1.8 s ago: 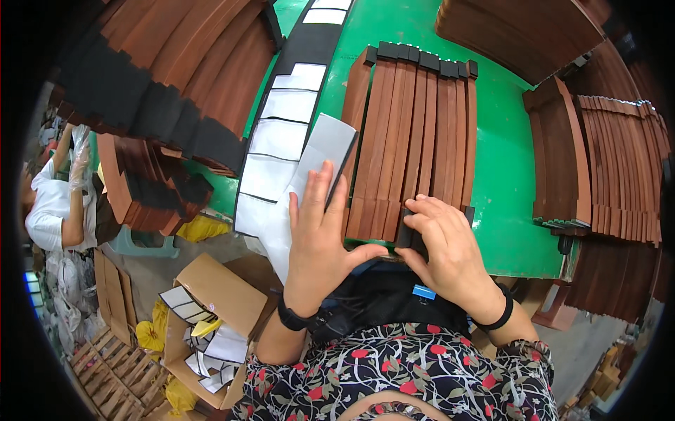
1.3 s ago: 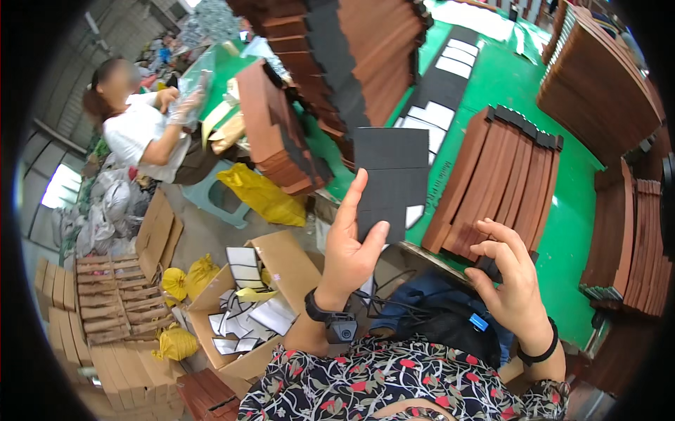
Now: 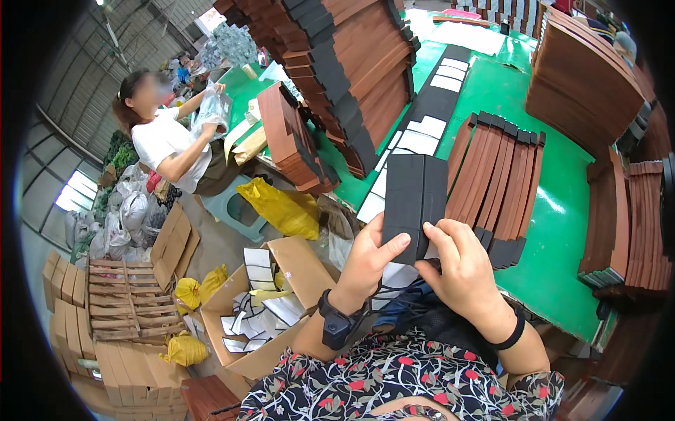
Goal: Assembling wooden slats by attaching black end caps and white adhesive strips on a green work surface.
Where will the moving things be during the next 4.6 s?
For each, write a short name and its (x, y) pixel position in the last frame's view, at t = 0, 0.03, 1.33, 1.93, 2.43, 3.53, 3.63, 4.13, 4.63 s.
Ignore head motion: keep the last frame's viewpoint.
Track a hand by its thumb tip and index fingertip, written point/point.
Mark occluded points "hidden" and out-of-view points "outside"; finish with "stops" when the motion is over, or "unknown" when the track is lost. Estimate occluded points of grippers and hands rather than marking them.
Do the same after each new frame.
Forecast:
black adhesive pad sheet with white backing: (412, 210) (413, 210) (415, 209) (405, 194) (417, 204) stops
black adhesive pad: hidden hidden (431, 251) (487, 237) (472, 240) stops
left hand: (406, 235)/(407, 209) (406, 235)/(409, 210) (408, 240)/(382, 195) (436, 256)/(415, 206) (451, 263)/(439, 212) (450, 268)/(440, 215) unknown
right hand: (424, 265)/(429, 225) (424, 265)/(429, 225) (432, 273)/(427, 236) (478, 259)/(496, 222) (469, 261)/(480, 224) (466, 263)/(479, 225) (466, 262)/(479, 224) (463, 267)/(484, 222) (463, 261)/(474, 229)

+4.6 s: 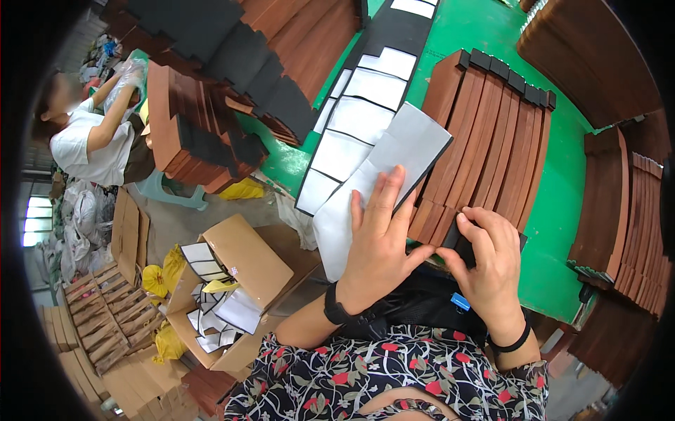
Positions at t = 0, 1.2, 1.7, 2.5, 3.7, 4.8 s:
black adhesive pad sheet with white backing: (378, 179) (363, 178) (347, 155) (380, 210) (356, 145) (375, 167)
black adhesive pad: hidden hidden hidden (393, 260) (472, 234) (445, 224)
left hand: (422, 249)/(409, 187) (405, 238)/(385, 179) (332, 215)/(329, 164) (372, 257)/(329, 174) (375, 236)/(356, 194) (414, 244)/(396, 191)
right hand: (443, 253)/(462, 218) (420, 257)/(435, 225) (443, 269)/(457, 242) (385, 282)/(404, 237) (457, 254)/(482, 207) (438, 248)/(456, 201)

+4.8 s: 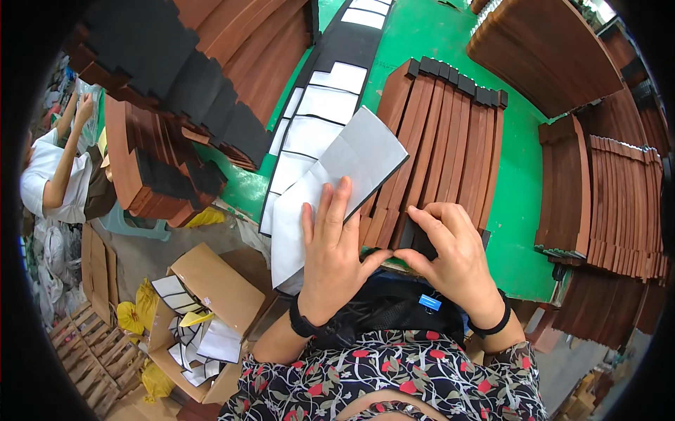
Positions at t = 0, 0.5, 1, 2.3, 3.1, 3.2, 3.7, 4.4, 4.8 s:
black adhesive pad sheet with white backing: (332, 184) (332, 186) (331, 187) (328, 187) (341, 187) (342, 187) stops
left hand: (379, 253)/(355, 206) (380, 253)/(356, 206) (379, 254)/(355, 206) (377, 254)/(352, 204) (391, 272)/(354, 221) (392, 274)/(355, 221) (392, 268)/(359, 220) (393, 264)/(363, 221) (391, 262)/(362, 216)
right hand: (403, 255)/(415, 208) (401, 256)/(414, 209) (399, 256)/(412, 208) (402, 258)/(419, 221) (403, 268)/(418, 226) (403, 269)/(417, 228) (404, 258)/(415, 225) (407, 248)/(415, 223) (409, 240)/(418, 222)

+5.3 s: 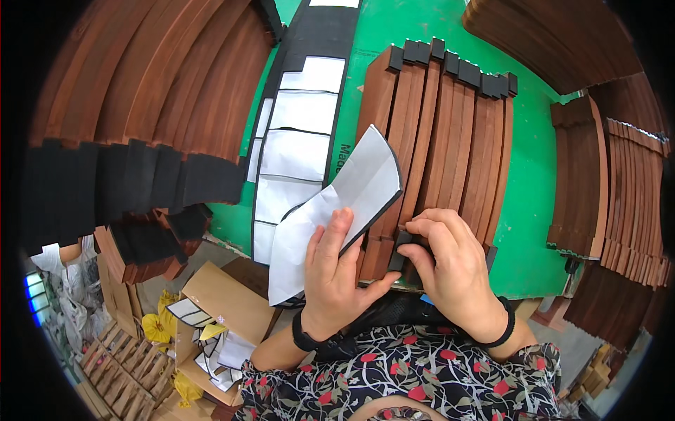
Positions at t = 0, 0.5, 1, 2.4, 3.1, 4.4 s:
black adhesive pad sheet with white backing: (334, 206) (335, 205) (323, 209) (293, 246) (304, 244) (310, 193)
black adhesive pad: hidden hidden hidden hidden (304, 295) (412, 238)
left hand: (390, 273)/(357, 225) (390, 271)/(357, 222) (393, 282)/(347, 219) (281, 285)/(275, 258) (300, 288)/(250, 242) (365, 269)/(328, 221)
right hand: (408, 250)/(416, 225) (410, 240)/(418, 225) (415, 220)/(420, 213) (324, 311)/(308, 287) (324, 307)/(304, 279) (409, 257)/(418, 217)

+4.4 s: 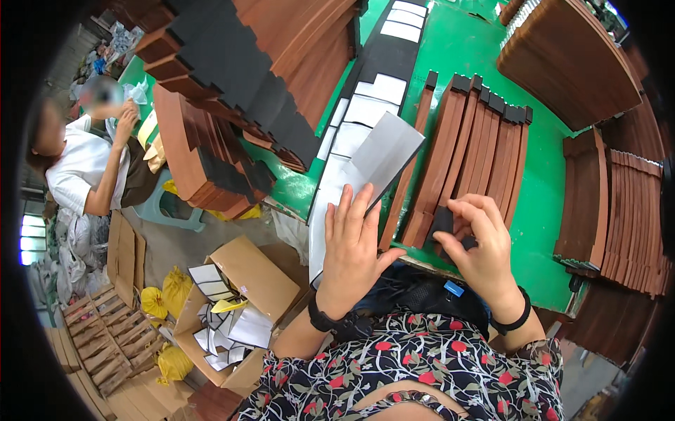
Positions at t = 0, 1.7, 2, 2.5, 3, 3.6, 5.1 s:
black adhesive pad sheet with white backing: (364, 179) (362, 184) (364, 183) (366, 183) (363, 184) (361, 186) (334, 180)
black adhesive pad: (443, 221) (424, 236) (424, 235) (424, 234) (424, 235) hidden hidden
right hand: (438, 240)/(450, 201) (424, 258)/(436, 214) (424, 257)/(435, 214) (425, 259)/(434, 213) (426, 257)/(435, 213) (425, 254)/(426, 225) (379, 269)/(366, 241)

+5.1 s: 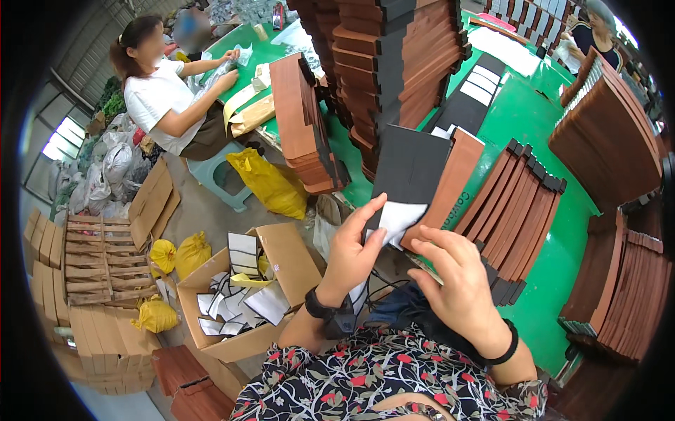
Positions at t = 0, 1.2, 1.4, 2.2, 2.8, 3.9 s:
black adhesive pad sheet with white backing: (403, 195) (444, 210) (450, 208) (459, 209) (457, 205) (388, 197)
black adhesive pad: hidden (433, 249) (439, 245) (447, 249) (445, 243) (494, 243)
left hand: (383, 231)/(382, 195) (410, 262)/(438, 231) (411, 264)/(439, 232) (421, 263)/(450, 228) (413, 249)/(435, 226) (424, 256)/(394, 212)
right hand: (418, 275)/(419, 244) (422, 262)/(434, 230) (423, 261)/(435, 230) (438, 257)/(452, 231) (441, 262)/(461, 225) (492, 268)/(499, 231)

